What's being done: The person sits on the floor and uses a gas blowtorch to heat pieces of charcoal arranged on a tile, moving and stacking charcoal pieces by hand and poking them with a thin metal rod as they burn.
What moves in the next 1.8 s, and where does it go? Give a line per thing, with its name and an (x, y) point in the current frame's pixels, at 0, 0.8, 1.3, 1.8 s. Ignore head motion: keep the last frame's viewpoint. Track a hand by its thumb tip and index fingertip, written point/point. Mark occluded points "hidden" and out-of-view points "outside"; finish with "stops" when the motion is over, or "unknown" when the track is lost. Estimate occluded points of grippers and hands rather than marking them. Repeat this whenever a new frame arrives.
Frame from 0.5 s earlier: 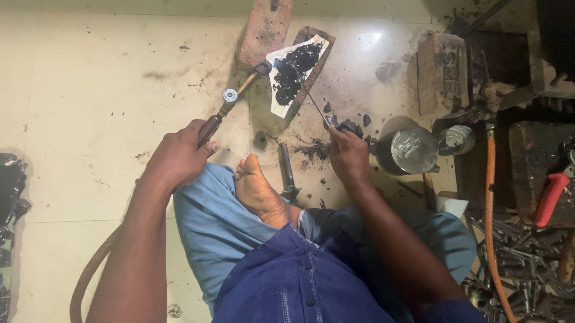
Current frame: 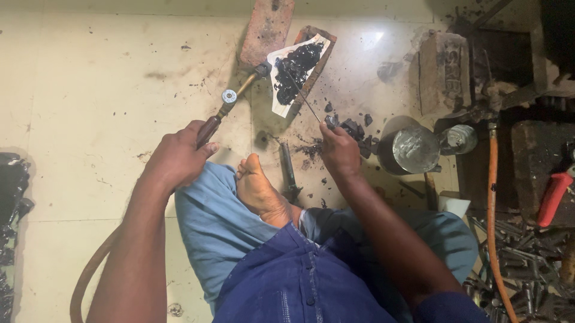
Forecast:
brass gas blowtorch with hose: (227, 104) (215, 99) (219, 115) hidden
thin metal rod: (314, 112) (346, 103) (323, 149) (320, 172)
left hand: (215, 145)/(202, 127) (205, 140)/(194, 121) (202, 157)/(193, 136) unknown
right hand: (325, 133)/(321, 122) (358, 133)/(359, 125) (328, 190)/(326, 180) (381, 196)/(385, 186)

